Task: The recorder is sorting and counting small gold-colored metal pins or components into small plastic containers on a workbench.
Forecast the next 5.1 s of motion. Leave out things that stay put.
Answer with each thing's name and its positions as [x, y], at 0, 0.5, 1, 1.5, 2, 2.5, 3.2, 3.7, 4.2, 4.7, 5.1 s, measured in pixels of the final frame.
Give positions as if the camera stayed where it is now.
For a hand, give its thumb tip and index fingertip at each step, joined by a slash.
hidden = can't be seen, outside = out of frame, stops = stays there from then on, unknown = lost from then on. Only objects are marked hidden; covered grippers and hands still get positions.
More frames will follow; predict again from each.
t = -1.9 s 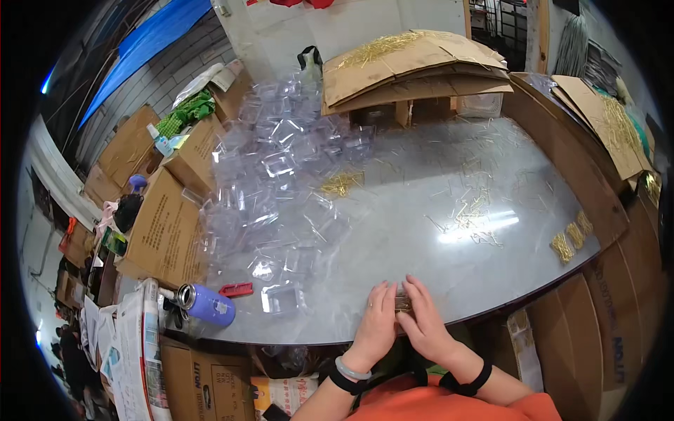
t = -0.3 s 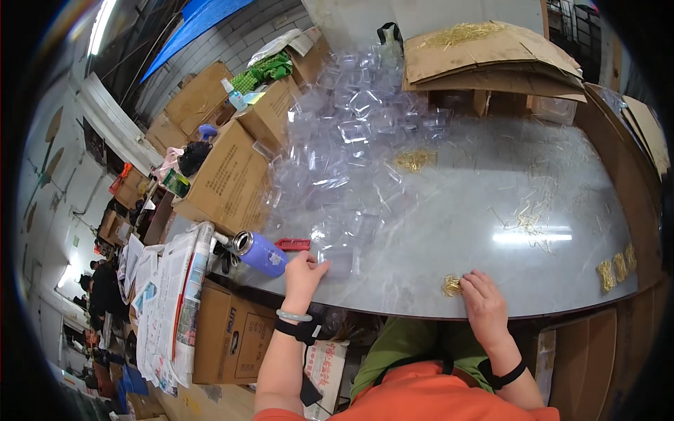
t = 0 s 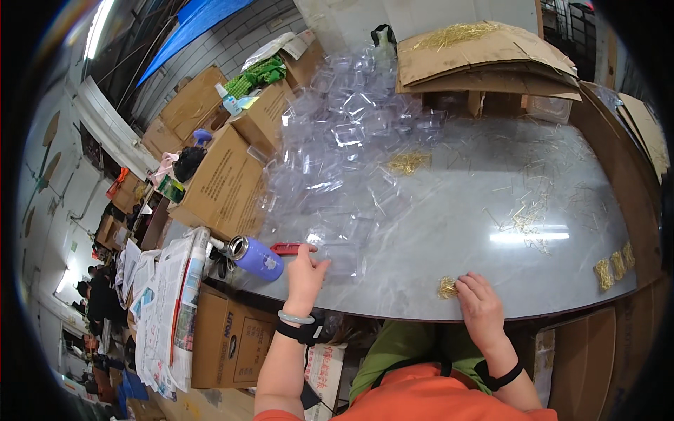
small clear plastic tray: [339, 261] [337, 261] [332, 250] [421, 341] [417, 344] [435, 302] [449, 302] [418, 273] [403, 268] stops
bunch of gold pins: [449, 287] [448, 288] [448, 287] [444, 291] [416, 343] [436, 301] [448, 302] [418, 273] [403, 268] stops
bunch of gold pins: [526, 222] [526, 222] [526, 222] [526, 222] [526, 222] [526, 222] [526, 222] [530, 229] [473, 262] [472, 271] [472, 278]
left hand: [329, 262]/[317, 255] [325, 255]/[318, 253] [325, 246]/[318, 248] [416, 348]/[417, 334] [412, 352]/[426, 328] [433, 308]/[418, 272] [438, 321]/[440, 292] [412, 294]/[408, 268] [457, 308]/[454, 278] [461, 305]/[457, 267] [468, 308]/[470, 271]
right hand: [466, 295]/[461, 283] [465, 297]/[460, 285] [464, 295]/[460, 282] [460, 299]/[455, 285] [434, 353]/[428, 340] [449, 308]/[445, 296] [451, 320]/[461, 291] [517, 246]/[521, 216] [474, 290]/[472, 267] [494, 301]/[491, 286] [492, 238]/[483, 226]

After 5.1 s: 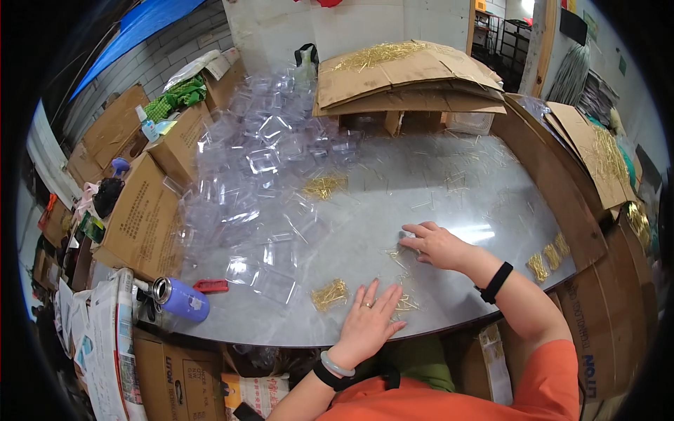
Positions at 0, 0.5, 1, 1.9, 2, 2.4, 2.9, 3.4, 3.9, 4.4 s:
left hand: [403, 323]/[398, 288] [401, 321]/[387, 280] [407, 318]/[392, 278] [407, 317]/[399, 282] [407, 318]/[401, 283] [406, 316]/[401, 285] [412, 320]/[403, 286] [406, 313]/[403, 284] [407, 317]/[399, 284] [404, 321]/[394, 291]
right hand: [416, 252]/[406, 243] [412, 284]/[404, 278] [423, 293]/[423, 287] [438, 296]/[431, 290] [426, 301]/[417, 292] [416, 293]/[414, 284] [432, 280]/[437, 274] [427, 293]/[426, 275] [419, 316]/[429, 287] [410, 304]/[409, 284]

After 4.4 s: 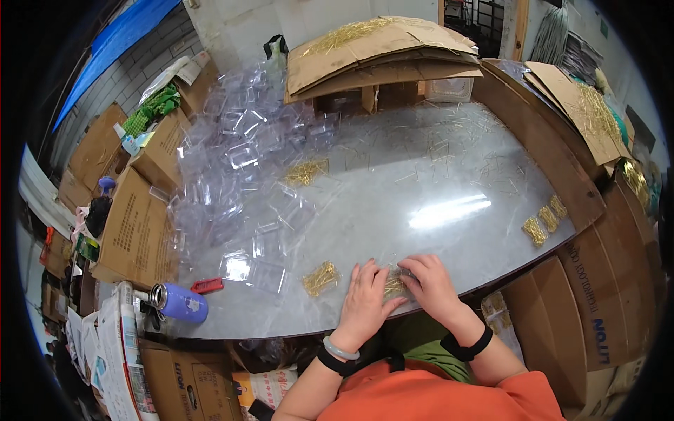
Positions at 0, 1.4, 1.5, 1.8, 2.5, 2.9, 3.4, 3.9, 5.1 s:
bunch of gold pins: [394, 284] [382, 290] [382, 290] [380, 287] [384, 291] [389, 287] [409, 284] [401, 285] [401, 294]
left hand: [401, 298]/[387, 269] [378, 306]/[372, 271] [378, 305]/[372, 272] [382, 304]/[368, 282] [385, 302]/[376, 285] [389, 304]/[381, 272] [397, 296]/[400, 267] [392, 297]/[393, 265] [394, 301]/[393, 271]
right hand: [405, 280]/[402, 260] [399, 299]/[392, 281] [399, 299]/[391, 280] [403, 293]/[392, 277] [394, 302]/[390, 276] [400, 296]/[392, 271] [416, 306]/[420, 270] [402, 301]/[399, 269] [399, 305]/[407, 266]

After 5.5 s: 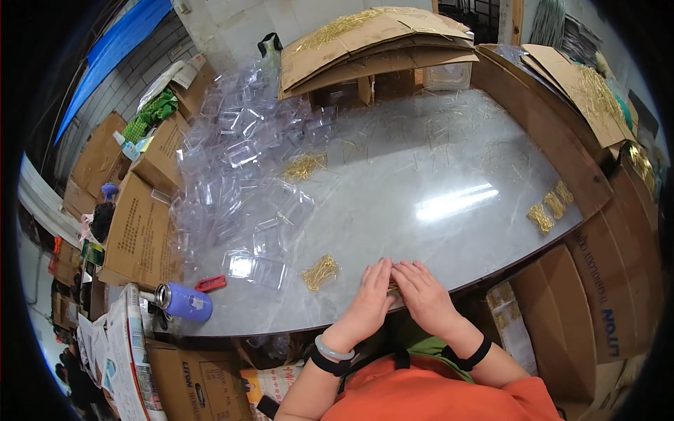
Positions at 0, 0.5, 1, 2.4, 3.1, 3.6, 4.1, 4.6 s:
small clear plastic tray: [319, 273] [319, 273] [319, 273] [369, 337] [371, 289] [381, 284] [378, 283] [382, 286]
bunch of gold pins: [319, 273] [319, 273] [319, 273] [368, 337] [371, 289] [381, 284] [377, 283] [382, 286]
bunch of gold pins: [393, 284] [394, 287] [387, 284] [373, 333] hidden hidden hidden hidden
left hand: [391, 297]/[389, 259] [385, 296]/[384, 259] [355, 304]/[347, 286] [360, 339]/[363, 343] [362, 293]/[350, 282] [379, 300]/[370, 272] [377, 300]/[372, 273] [380, 304]/[374, 276]
right hand: [404, 292]/[396, 268] [406, 293]/[395, 273] [408, 290]/[396, 274] [394, 340]/[379, 330] [381, 288]/[372, 270] [402, 293]/[405, 283] [397, 296]/[393, 288] [397, 299]/[397, 293]

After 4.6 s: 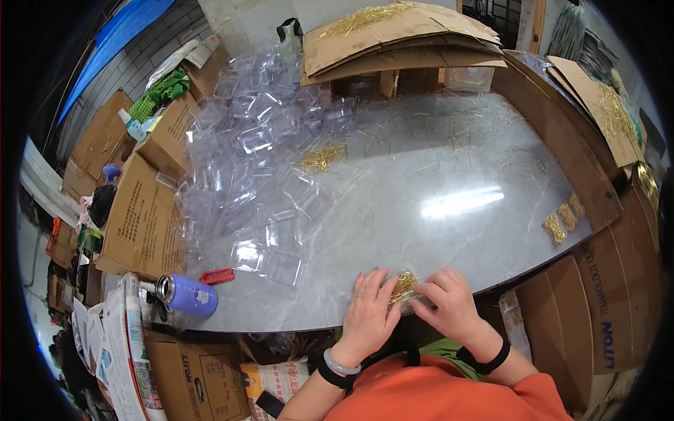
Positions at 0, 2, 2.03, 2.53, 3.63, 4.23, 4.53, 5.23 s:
small clear plastic tray: [403, 287] [386, 297] [386, 296] [402, 284] [412, 278] [400, 281] [404, 284] [400, 274]
bunch of gold pins: [403, 287] [386, 297] [386, 296] [399, 284] [412, 278] [400, 281] [404, 284] [402, 274]
left hand: [397, 305]/[394, 276] [386, 323]/[356, 259] [385, 323]/[354, 258] [382, 301]/[372, 266] [395, 288]/[393, 263] [380, 284]/[377, 255] [407, 300]/[396, 265] [414, 310]/[398, 273]
right hand: [416, 301]/[417, 294] [379, 319]/[384, 280] [377, 318]/[383, 280] [398, 298]/[407, 264] [432, 272]/[432, 246] [407, 294]/[404, 266] [407, 300]/[403, 267] [435, 176]/[442, 154]

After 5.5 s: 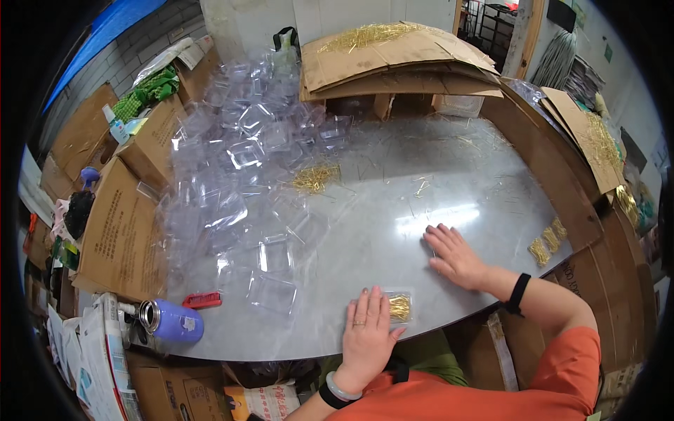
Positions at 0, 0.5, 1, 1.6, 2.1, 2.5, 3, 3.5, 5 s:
small clear plastic tray: [396, 307] [363, 300] stops
bunch of gold pins: [398, 307] [363, 300] stops
small bunch of gold pins: [434, 240] [418, 270] [408, 296] [425, 291] [417, 311] [408, 314] [421, 312] [419, 310] [411, 333]
left hand: [399, 330]/[384, 298] [383, 343]/[376, 320] [413, 326]/[380, 295] [415, 311]/[409, 283] [403, 312]/[402, 283] [395, 330]/[400, 294] [411, 321]/[412, 299] [400, 319]/[407, 306] [400, 329]/[401, 325]
right hand: [430, 266]/[426, 236] [426, 295]/[426, 268] [430, 302]/[431, 275] [432, 283]/[429, 269] [412, 321]/[411, 290] [416, 316]/[407, 305] [426, 312]/[419, 302] [421, 319]/[417, 289] [413, 338]/[414, 323]

